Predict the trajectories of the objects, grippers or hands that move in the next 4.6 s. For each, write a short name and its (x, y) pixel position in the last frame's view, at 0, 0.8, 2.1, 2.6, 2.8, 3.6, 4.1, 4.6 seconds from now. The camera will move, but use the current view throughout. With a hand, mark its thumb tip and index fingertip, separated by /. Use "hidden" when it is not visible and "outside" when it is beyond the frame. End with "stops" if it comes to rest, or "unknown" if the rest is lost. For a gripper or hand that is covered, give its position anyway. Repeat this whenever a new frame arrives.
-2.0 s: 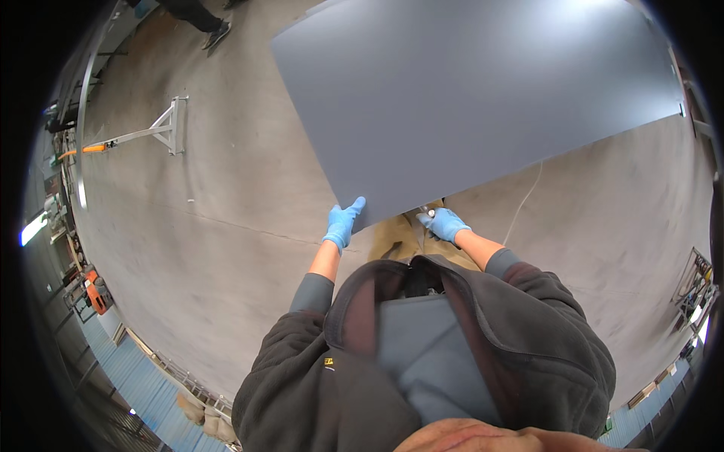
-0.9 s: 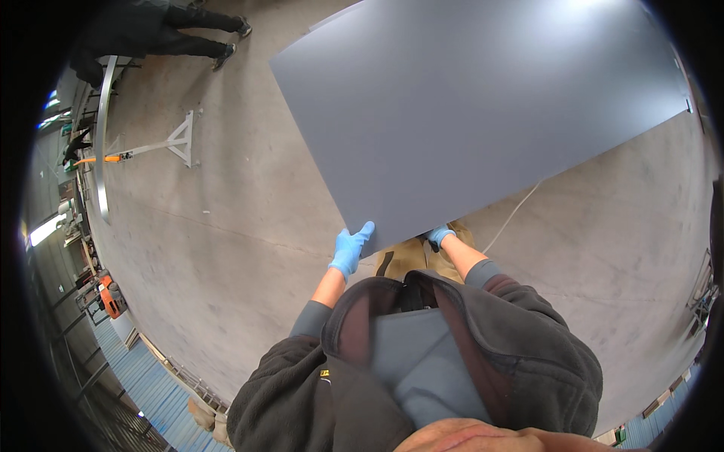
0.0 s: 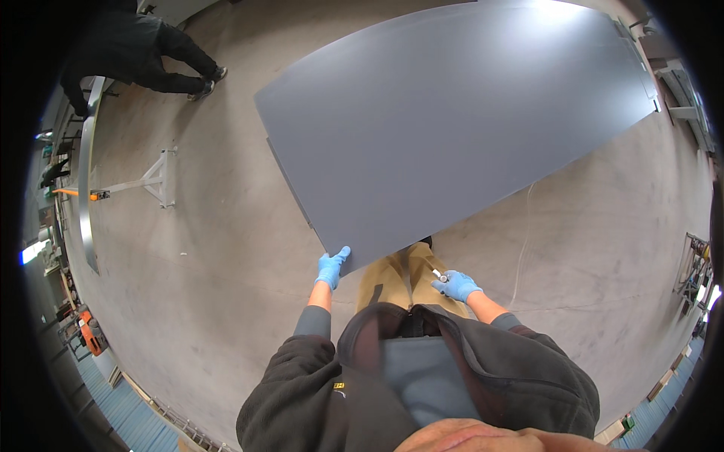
air blow gun with hose: (441, 277) (455, 260) (502, 316) (554, 311) (565, 311) (571, 280) (597, 215) (597, 158)
large plain grey panel: (452, 130) (453, 120) (470, 85) stops
left hand: (349, 246)/(341, 249) (333, 236)/(325, 245) (391, 295)/(389, 298) (420, 315)/(417, 313) (459, 314)/(455, 310) (463, 276)/(462, 282) (505, 237)/(504, 242) (503, 225)/(499, 230)
right hand: (436, 284)/(444, 289) (446, 265)/(454, 266) (494, 319)/(500, 322) (549, 311)/(546, 313) (562, 308)/(557, 307) (566, 278)/(560, 283) (593, 213)/(589, 219) (593, 149)/(589, 166)

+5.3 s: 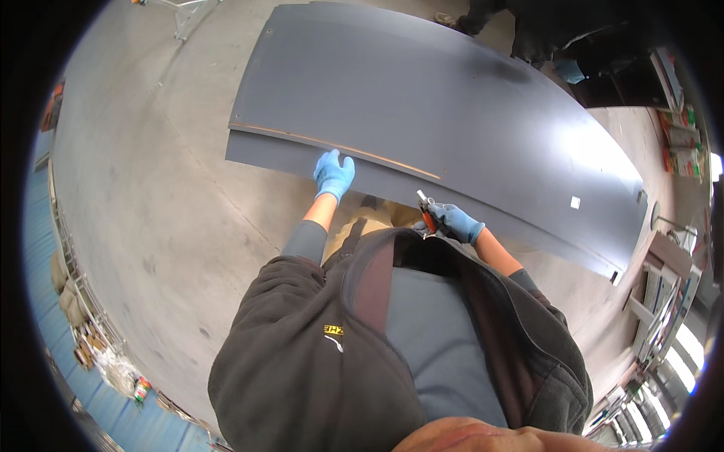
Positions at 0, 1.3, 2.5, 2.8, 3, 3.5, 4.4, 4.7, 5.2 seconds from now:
air blow gun with hose: (428, 209) (266, 117) (299, 36) (375, 98) (534, 191) (282, 60) (556, 210) (449, 58) (495, 81)
left hand: (348, 158)/(335, 152) (324, 163)/(323, 145) (236, 138)/(217, 140) (289, 117)/(268, 99) (291, 127)/(271, 105) (306, 143)/(289, 118) (375, 157)/(353, 123) (378, 160)/(354, 126) (385, 159)/(359, 127)
right hand: (429, 201)/(419, 211) (257, 115)/(272, 117) (288, 38)/(296, 56) (369, 95)/(378, 109) (528, 182)/(530, 188) (279, 71)/(281, 66) (557, 204)/(557, 206) (445, 61)/(447, 68) (494, 83)/(497, 78)

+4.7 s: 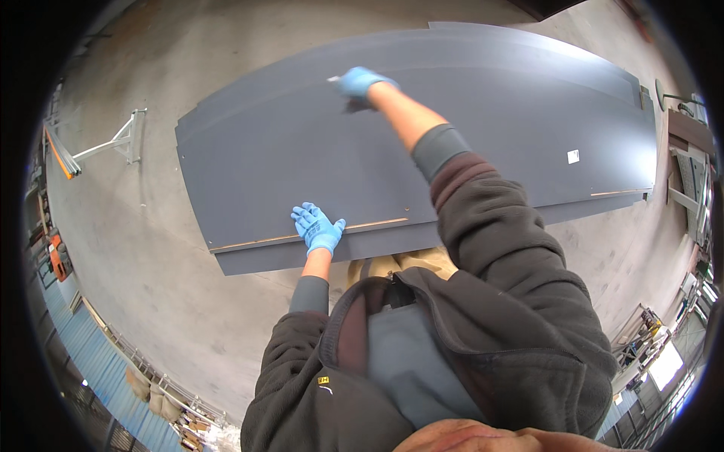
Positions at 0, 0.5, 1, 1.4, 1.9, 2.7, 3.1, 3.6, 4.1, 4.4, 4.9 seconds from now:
air blow gun with hose: (344, 88) (413, 73) (435, 143) (580, 176) (628, 198) (545, 161) (636, 173) (640, 205) (647, 192) (644, 200) (643, 198)
left hand: (342, 222)/(304, 203) (347, 218)/(308, 201) (346, 217)/(308, 197) (367, 212)/(341, 186) (471, 210)/(453, 173) (458, 199)/(427, 201) (571, 196)/(567, 168) (577, 196)/(570, 168) (627, 183)/(628, 160) (637, 127)/(634, 108) (635, 110)/(621, 95)
right hand: (340, 97)/(349, 100) (413, 77)/(415, 67) (438, 165)/(436, 153) (570, 181)/(569, 178) (625, 193)/(621, 196) (547, 173)/(543, 180) (637, 174)/(633, 175) (643, 199)/(637, 207) (649, 191)/(643, 195) (644, 199)/(640, 197) (642, 195)/(640, 193)

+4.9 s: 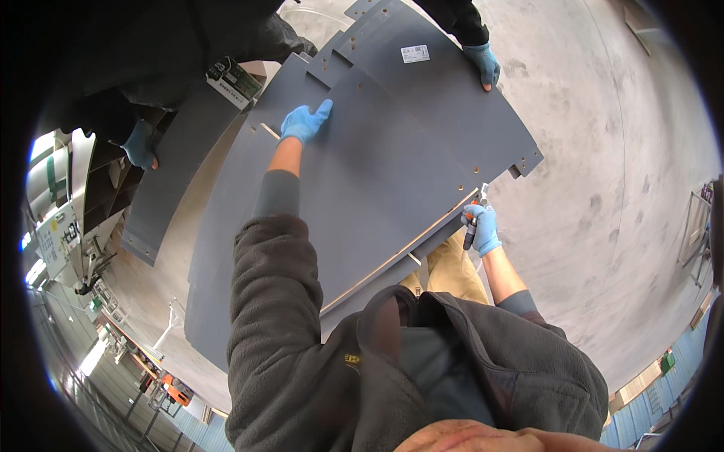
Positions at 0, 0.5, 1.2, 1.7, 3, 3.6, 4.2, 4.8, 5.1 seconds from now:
air blow gun with hose: (478, 206) (502, 241) (503, 299) (491, 274) (421, 84) (398, 50) (394, 74) (428, 48) (556, 175)
large grooved grey panel with white label: (223, 277) (287, 269) (251, 294) (237, 291) (259, 293) stops
left hand: (330, 104)/(307, 111) (284, 93)/(275, 126) (219, 99)/(227, 100) (223, 97)/(233, 118) (332, 133)/(317, 110) (419, 185)/(389, 142) (418, 185)/(389, 143) unknown
right hand: (468, 206)/(470, 200) (489, 248)/(493, 241) (487, 298)/(493, 292) (478, 274)/(482, 261) (425, 91)/(421, 97) (401, 58)/(401, 56) (398, 71)/(400, 75) (437, 54)/(449, 63) (559, 187)/(563, 186)

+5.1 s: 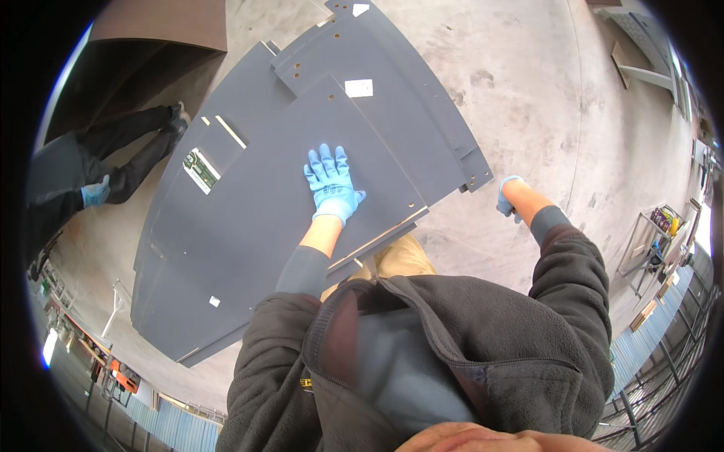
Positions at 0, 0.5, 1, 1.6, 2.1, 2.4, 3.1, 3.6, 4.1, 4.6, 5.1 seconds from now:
air blow gun with hose: (502, 197) (411, 117) (437, 94) (452, 170) (401, 117) (393, 123) (182, 243) (171, 233) (160, 242) (162, 238) (167, 225)
right hand: (503, 208)/(507, 207) (418, 127)/(432, 137) (439, 116)/(441, 120) (443, 186)/(443, 181) (390, 127)/(401, 120) (385, 132)/(398, 121) (182, 259)/(197, 239) (170, 249)/(185, 229) (161, 254)/(172, 240) (162, 248)/(173, 236) (169, 235)/(177, 223)

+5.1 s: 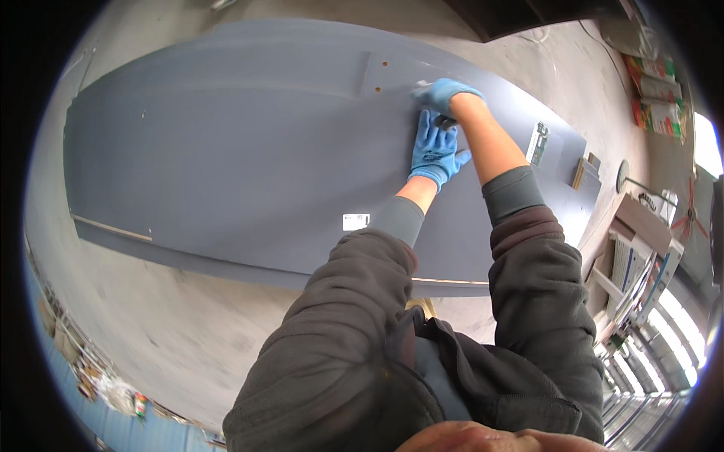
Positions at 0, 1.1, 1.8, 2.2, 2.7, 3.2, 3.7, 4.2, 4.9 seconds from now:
air blow gun with hose: (425, 88) (499, 151) (387, 132) (251, 76) (187, 48) (189, 60) (124, 86) (94, 116) (146, 99)
left hand: (467, 151)/(451, 116) (464, 153)/(450, 108) (212, 100)/(185, 67) (202, 97)/(182, 64) (133, 89)/(122, 71) unknown
right hand: (423, 100)/(432, 104) (484, 150)/(492, 163) (379, 127)/(383, 144) (238, 89)/(255, 89) (180, 59)/(195, 34) (183, 71)/(194, 57) (118, 100)/(133, 94) (90, 121)/(101, 113) (139, 107)/(154, 103)

